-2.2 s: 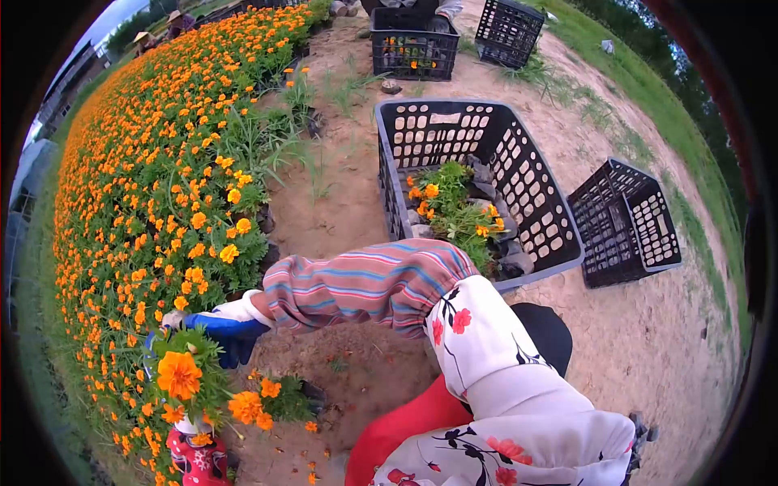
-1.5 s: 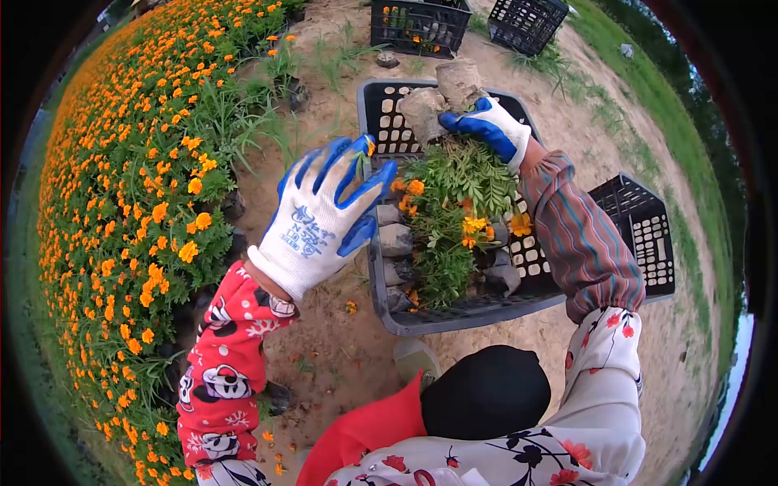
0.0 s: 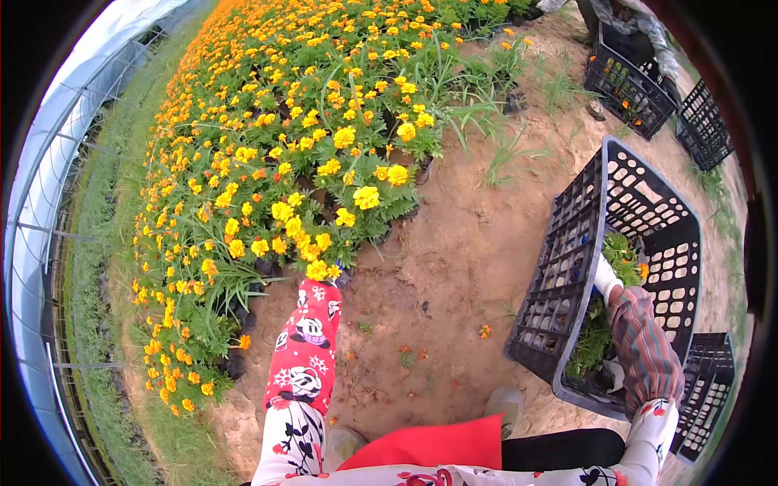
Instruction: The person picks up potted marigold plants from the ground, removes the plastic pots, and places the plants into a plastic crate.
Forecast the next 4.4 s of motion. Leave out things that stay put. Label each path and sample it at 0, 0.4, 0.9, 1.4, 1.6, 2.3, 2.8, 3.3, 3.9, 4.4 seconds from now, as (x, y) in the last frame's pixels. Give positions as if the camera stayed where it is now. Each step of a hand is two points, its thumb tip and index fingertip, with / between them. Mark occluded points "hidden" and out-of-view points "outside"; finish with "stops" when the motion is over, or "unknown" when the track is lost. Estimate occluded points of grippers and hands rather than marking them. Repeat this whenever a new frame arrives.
bunch of potted yellow-orange marigolds: (310, 249) (327, 242) (676, 209) (653, 264) (645, 249) (633, 237) (632, 244) (639, 249) (661, 252) (655, 256)
left hand: (345, 243)/(336, 235) (368, 238)/(381, 249) (636, 192)/(627, 186) (631, 222)/(631, 198) (624, 191)/(624, 170) (531, 236)/(533, 226) (558, 229)/(556, 222) (567, 228)/(567, 218) (586, 251)/(587, 241) (578, 276)/(575, 267)
right hand: (574, 263)/(578, 244) (575, 244)/(584, 222) (573, 259)/(578, 233) (581, 252)/(582, 232) (610, 232)/(602, 225) (615, 219)/(613, 215) (601, 234)/(601, 226) (617, 227)/(617, 219) (634, 228)/(635, 219) (631, 233)/(633, 226)

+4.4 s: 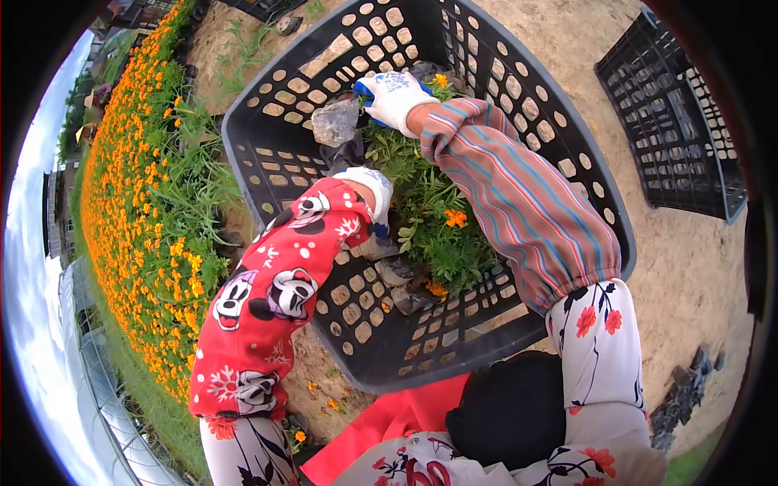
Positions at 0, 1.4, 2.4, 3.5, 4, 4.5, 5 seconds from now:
bunch of potted yellow-orange marigolds: (371, 119) (341, 126) (360, 136) stops
bunch of potted yellow marigolds: (231, 322) (231, 322) (242, 320) (247, 356) (284, 351) (232, 371) (145, 323)
left hand: (371, 210)/(369, 199) (301, 328)/(295, 311) (272, 312)/(261, 311) (260, 332)/(262, 322) (282, 332)/(290, 313) (258, 342)/(267, 326) (183, 281)/(205, 251)
right hand: (366, 105)/(366, 91) (329, 154)/(319, 124) (344, 151)/(326, 127) (246, 253)/(229, 238) (272, 366)/(258, 351) (320, 410)/(286, 388) (358, 122)/(358, 95)

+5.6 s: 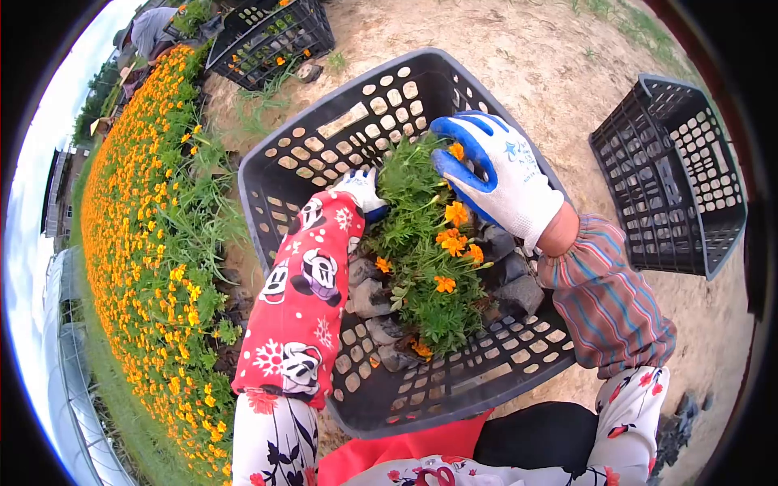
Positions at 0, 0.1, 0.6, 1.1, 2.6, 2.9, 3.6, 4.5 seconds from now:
bunch of potted yellow marigolds: (411, 185) (403, 173) (366, 192) (368, 194) (388, 186) stops
small leafy potted marigold: (236, 331) (236, 331) (236, 331) (236, 331) (241, 326) (238, 333) (407, 240) (359, 249)
left hand: (390, 205)/(370, 172) (377, 202)/(361, 164) (269, 309)/(249, 286) (307, 356)/(298, 345) (260, 325)/(245, 323) (253, 325)/(255, 319) (411, 256)/(398, 225) (224, 320)/(224, 322)
right hand: (446, 159)/(443, 130) (449, 164)/(449, 136) (357, 232)/(335, 204) (354, 241)/(335, 207) (359, 226)/(331, 189) (344, 224)/(329, 186) (344, 162)/(349, 144) (377, 261)/(364, 223)

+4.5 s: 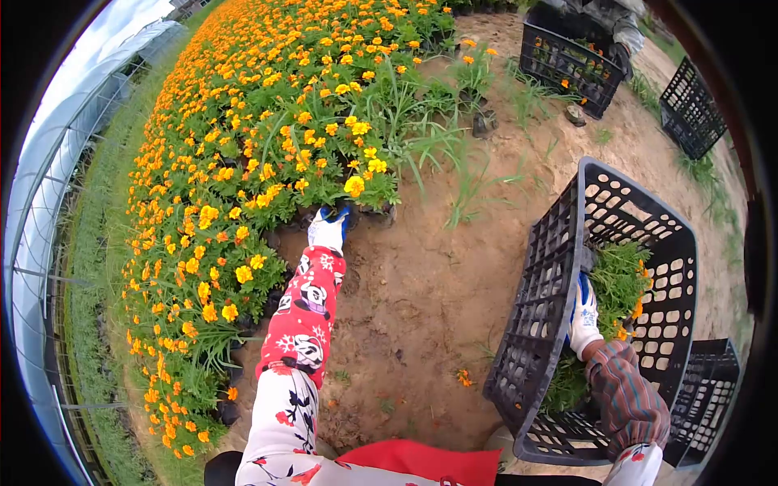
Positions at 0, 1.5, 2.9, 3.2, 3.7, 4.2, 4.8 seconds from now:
spindly potted yellow marigold: (319, 188) (443, 307) (416, 315) (436, 319) (368, 266) (365, 186) (424, 243)
thin green weed stem: hidden (411, 290) (363, 359) stops
left hand: (341, 212)/(336, 213) (427, 340)/(430, 359) (355, 304)/(356, 296) (301, 290)/(292, 270) (415, 291)/(417, 286) (394, 211)/(379, 206) (466, 245)/(469, 233)
right hand: (559, 309)/(578, 278) (461, 325)/(457, 306) (454, 332)/(456, 322) (485, 329)/(486, 324) (499, 324)/(501, 294) (507, 321)/(506, 295) (634, 274)/(629, 260)

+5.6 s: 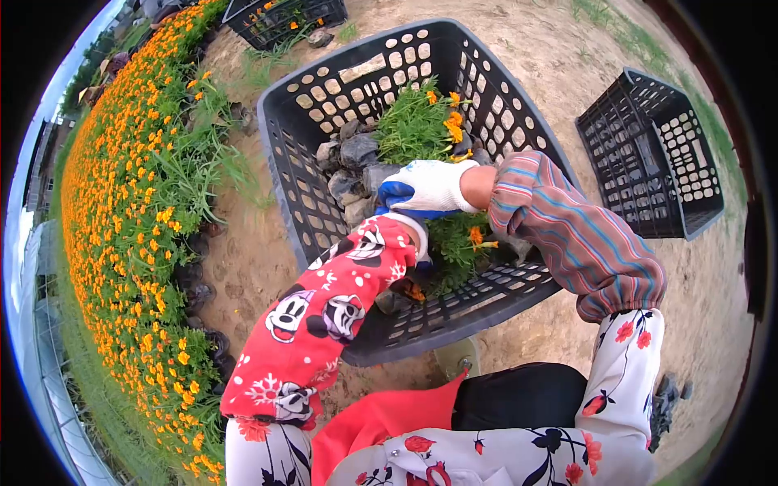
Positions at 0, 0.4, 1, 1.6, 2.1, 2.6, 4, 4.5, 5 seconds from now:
spindly potted yellow marigold: (444, 237) (434, 222) stops
bunch of potted yellow marigolds: (194, 353) (194, 353) (194, 353) (200, 355) (204, 350) (213, 346) (479, 245) (455, 264) (435, 243)
left hand: (417, 249)/(415, 230) (292, 297)/(273, 276) (236, 364)/(235, 371) (224, 355)/(218, 354) (227, 342)/(227, 337) (230, 325)/(229, 302) (446, 282)/(434, 266) (419, 314)/(415, 302) (291, 349)/(285, 332)
right hand: (389, 208)/(392, 201) (430, 281)/(399, 265) (428, 277)/(386, 247) (437, 273)/(397, 240) (402, 288)/(375, 250) (208, 294)/(206, 279) (434, 112)/(429, 100) (419, 265)/(424, 254) (436, 289)/(427, 276)

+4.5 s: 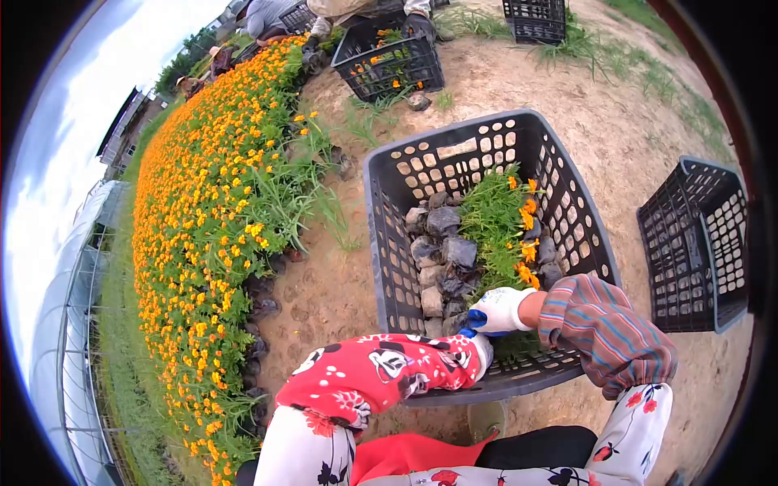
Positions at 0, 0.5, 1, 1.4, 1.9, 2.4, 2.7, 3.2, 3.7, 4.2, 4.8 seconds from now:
bunch of potted yellow marigolds: (504, 334) (493, 313) (441, 362) (441, 362) hidden hidden hidden hidden hidden hidden hidden
tuft of long grass: (239, 409) (239, 409) (239, 409) (237, 399) (301, 483) hidden hidden hidden hidden hidden hidden
bushy potted orange marigold: hidden (242, 448) (242, 448) (242, 448) (242, 448) (256, 445) (257, 437) (250, 423) (263, 419) (276, 421) (270, 421)
left hand: (464, 373)/(463, 362) (349, 372)/(347, 357) (268, 408)/(269, 412) (256, 392)/(261, 398) outside (280, 441)/(276, 442) (269, 435)/(263, 432) (275, 427)/(267, 416) (279, 427)/(274, 417) (279, 429)/(274, 421) (287, 430)/(282, 418)
right hand: (474, 329)/(481, 321) (484, 354)/(479, 341) (425, 316)/(424, 306) (351, 349)/(344, 339) (344, 368)/(335, 361) (342, 360)/(341, 356) (265, 385)/(263, 381) (260, 419)/(262, 415) (280, 419)/(284, 412) (292, 421)/(291, 425) (296, 422)/(292, 423)

